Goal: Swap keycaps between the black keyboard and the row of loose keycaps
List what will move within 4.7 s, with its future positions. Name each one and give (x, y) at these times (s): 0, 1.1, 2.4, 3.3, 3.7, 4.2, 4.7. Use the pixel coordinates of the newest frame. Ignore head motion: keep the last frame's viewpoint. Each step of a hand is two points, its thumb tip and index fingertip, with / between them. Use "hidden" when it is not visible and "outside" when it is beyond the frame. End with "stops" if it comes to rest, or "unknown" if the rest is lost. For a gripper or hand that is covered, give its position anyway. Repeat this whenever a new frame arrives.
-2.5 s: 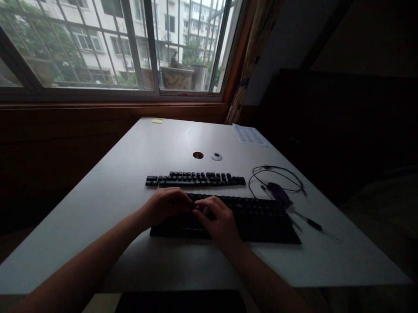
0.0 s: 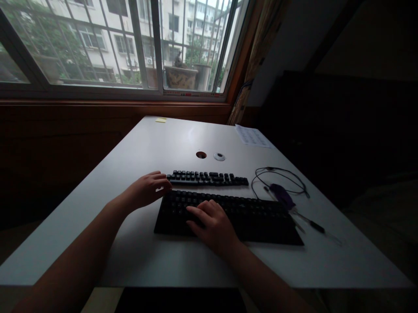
left hand: (170, 189)/(170, 192) (168, 191)/(171, 192) (168, 192)/(171, 192) (167, 191)/(171, 192) (167, 191)/(170, 192) (166, 184)/(166, 186) (170, 169)/(169, 170)
right hand: (190, 221)/(188, 209) (191, 236)/(184, 220) (196, 234)/(185, 221) (195, 236)/(187, 227) (194, 238)/(187, 225) (196, 237)/(188, 232) (199, 236)/(192, 233)

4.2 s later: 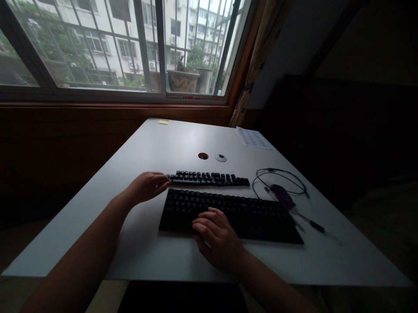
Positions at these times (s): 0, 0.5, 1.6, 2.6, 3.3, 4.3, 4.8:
black keycap: (178, 173) (178, 173) (174, 169) (196, 211) hidden hidden hidden
left hand: (169, 184)/(170, 186) (173, 170)/(173, 170) (173, 170)/(173, 169) (192, 215)/(194, 211) (192, 215)/(197, 208) (171, 211)/(177, 190) (171, 211)/(178, 191)
right hand: (199, 235)/(191, 230) (202, 234)/(196, 231) (216, 226)/(212, 223) (219, 225)/(213, 223) (207, 224)/(204, 218) (200, 234)/(194, 219) (200, 233)/(196, 219)

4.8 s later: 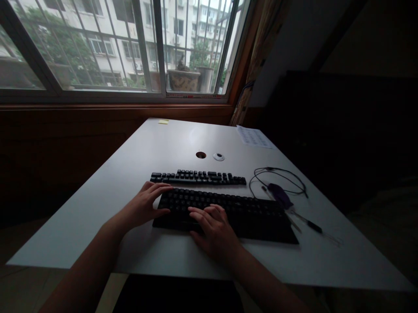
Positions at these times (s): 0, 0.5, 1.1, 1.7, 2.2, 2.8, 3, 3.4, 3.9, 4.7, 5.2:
left hand: (167, 209)/(173, 189) (167, 209)/(173, 190) (168, 211)/(174, 193) (176, 218)/(190, 209) (178, 222)/(194, 212) (184, 224)/(192, 219) (182, 222)/(190, 217) (180, 217)/(185, 213) (180, 214)/(183, 211) (181, 217)/(186, 213) (183, 224)/(190, 219)
right hand: (194, 231)/(189, 217) (193, 228)/(190, 213) (193, 217)/(192, 211) (198, 210)/(199, 207) (198, 214)/(199, 211) (192, 223)/(194, 218) (192, 225)/(194, 218) (195, 220)/(191, 210) (196, 223)/(187, 212) (195, 218)/(192, 211) (194, 220)/(193, 216)

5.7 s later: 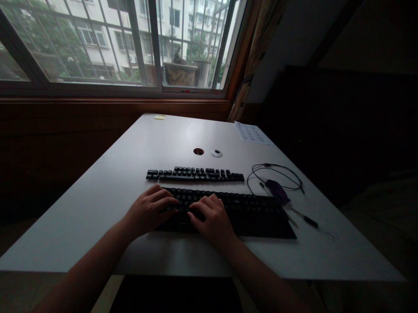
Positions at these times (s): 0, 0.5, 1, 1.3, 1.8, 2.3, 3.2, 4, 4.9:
left hand: (176, 209)/(178, 203) (177, 212)/(181, 207) (170, 202)/(174, 190) (172, 211)/(177, 191) (173, 210)/(178, 191) (173, 211)/(177, 192) (173, 211)/(177, 191) (172, 205)/(176, 190) (176, 168)/(176, 167)
right hand: (190, 213)/(191, 211) (191, 213)/(191, 211) (186, 235)/(185, 210) (187, 234)/(186, 210) (188, 233)/(186, 211) (194, 232)/(186, 216) (196, 237)/(188, 217) stops

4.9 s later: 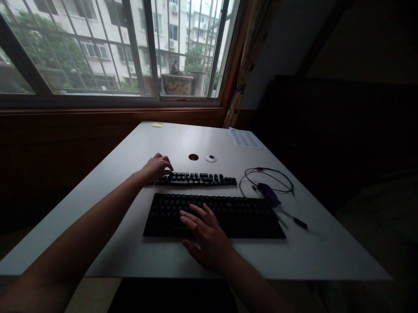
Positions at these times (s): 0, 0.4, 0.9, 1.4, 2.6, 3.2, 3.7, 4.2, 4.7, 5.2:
purple cloth: (268, 194) (268, 194) (268, 194) (268, 194) (268, 194) (268, 194) (266, 189) (253, 187) (183, 203) (181, 198)
black keycap: (171, 174) (170, 172) (170, 170) (177, 199) (181, 212) (180, 209) (176, 201) stops
left hand: (172, 173)/(172, 172) (170, 173)/(170, 172) (170, 171)/(169, 170) (175, 203)/(176, 198) (182, 218)/(183, 213) (180, 213)/(182, 208) (177, 206)/(178, 199) (177, 206)/(178, 199) (180, 209)/(180, 203) (181, 208)/(180, 204)
right hand: (186, 241)/(180, 219) (184, 244)/(180, 222) (185, 243)/(180, 222) (191, 237)/(184, 223) (192, 235)/(185, 218) (199, 228)/(192, 215) (267, 190)/(264, 186) (257, 181)/(257, 181) (191, 204)/(188, 202) (188, 209)/(182, 203)

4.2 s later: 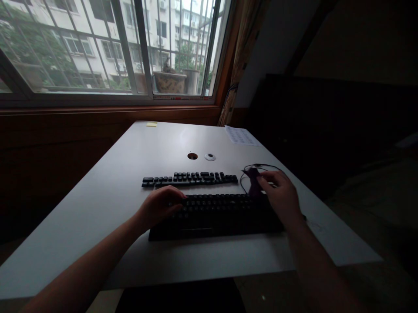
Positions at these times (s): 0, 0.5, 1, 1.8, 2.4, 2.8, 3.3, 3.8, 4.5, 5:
purple cloth: (255, 183) (189, 204) (186, 199) (195, 204) (188, 202) (188, 204) (188, 203) (188, 205) (194, 204) (193, 202)
left hand: (182, 207)/(182, 200) (186, 210)/(184, 204) (186, 209)/(184, 205) (185, 209)/(184, 202) (183, 211)/(185, 204) (185, 213)/(186, 208) (183, 210)/(185, 204) (183, 213)/(185, 209) (185, 211)/(184, 205) (185, 210)/(185, 203)
right hand: (259, 178)/(259, 177) (197, 205)/(194, 203) (194, 209)/(188, 204) (202, 203)/(200, 199) (193, 208)/(189, 209) (193, 207)/(193, 208) (193, 208)/(190, 209) (194, 207)/(192, 210) (201, 204)/(201, 204) (195, 211)/(193, 208)

